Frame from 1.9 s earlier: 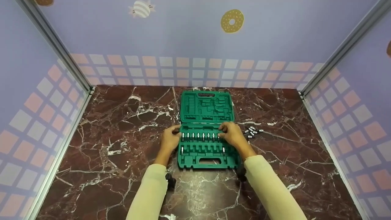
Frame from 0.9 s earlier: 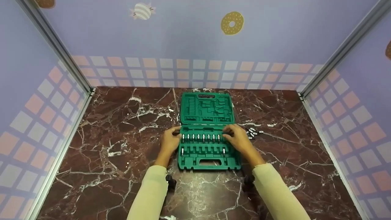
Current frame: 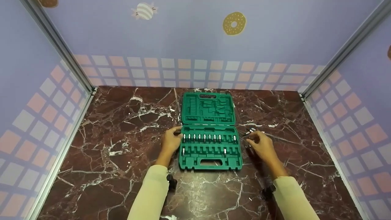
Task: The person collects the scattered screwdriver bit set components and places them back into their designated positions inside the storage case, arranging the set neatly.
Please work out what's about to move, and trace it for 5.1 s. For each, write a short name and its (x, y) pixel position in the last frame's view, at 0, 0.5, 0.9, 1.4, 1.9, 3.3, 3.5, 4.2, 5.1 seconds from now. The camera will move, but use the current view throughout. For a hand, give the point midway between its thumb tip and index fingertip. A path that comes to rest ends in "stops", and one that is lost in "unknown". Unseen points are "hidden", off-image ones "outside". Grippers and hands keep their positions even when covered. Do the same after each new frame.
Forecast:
silver socket bit with dark tip: hidden (250, 143) (250, 143) (250, 144) (248, 141) (227, 136) stops
right hand: (245, 135) (247, 141) (247, 141) (248, 141) (244, 137) (223, 133) stops

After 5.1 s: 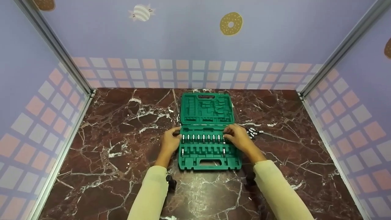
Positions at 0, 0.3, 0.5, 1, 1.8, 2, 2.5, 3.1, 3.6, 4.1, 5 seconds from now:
silver socket bit with dark tip: hidden hidden hidden (250, 137) (250, 138) (250, 138) (250, 139) (249, 138) (246, 137) (239, 137) (230, 137)
right hand: (222, 131) (228, 130) (233, 128) (245, 129) (246, 135) (246, 135) (246, 135) (245, 135) (242, 134) (235, 134) (226, 134)

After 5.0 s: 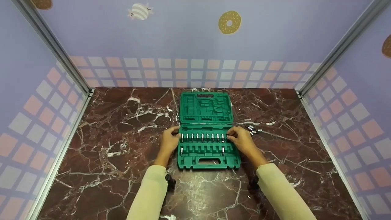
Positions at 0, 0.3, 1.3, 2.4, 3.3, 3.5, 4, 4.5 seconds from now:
right hand: (225, 133) (226, 131) (226, 130) (238, 128) (256, 126) stops

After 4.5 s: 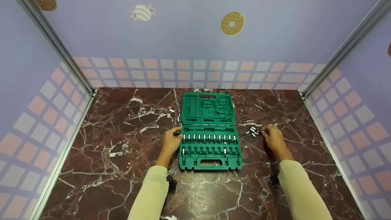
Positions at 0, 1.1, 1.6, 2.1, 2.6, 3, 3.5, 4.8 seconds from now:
silver socket bit with dark tip: (262, 132) (251, 133) (241, 136) (228, 137) (211, 141) (198, 146) (192, 149) (189, 149)
right hand: (261, 129) (248, 130) (238, 134) (225, 136) (208, 139) (195, 144) (189, 146) (187, 144)

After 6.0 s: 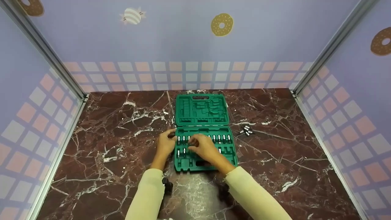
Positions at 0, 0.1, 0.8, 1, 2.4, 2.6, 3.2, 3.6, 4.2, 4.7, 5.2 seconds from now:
silver socket bit with dark tip: (250, 132) (250, 132) (250, 132) (250, 132) (251, 133) (251, 132) (251, 133) (251, 133) (246, 135) (236, 136) (223, 139)
right hand: (186, 143) (188, 142) (210, 132) (220, 131) (249, 130) (248, 130) (249, 130) (250, 130) (244, 132) (233, 132) (219, 137)

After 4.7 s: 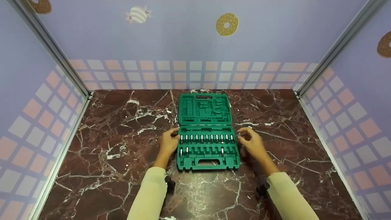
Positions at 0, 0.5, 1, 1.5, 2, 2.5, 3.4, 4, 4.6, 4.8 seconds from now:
silver socket bit with dark tip: (239, 136) (225, 139) (213, 143) (201, 146) (195, 149) stops
right hand: (236, 132) (222, 137) (210, 141) (198, 144) (193, 147) (190, 147) (190, 144) (190, 144) (199, 139) (205, 137)

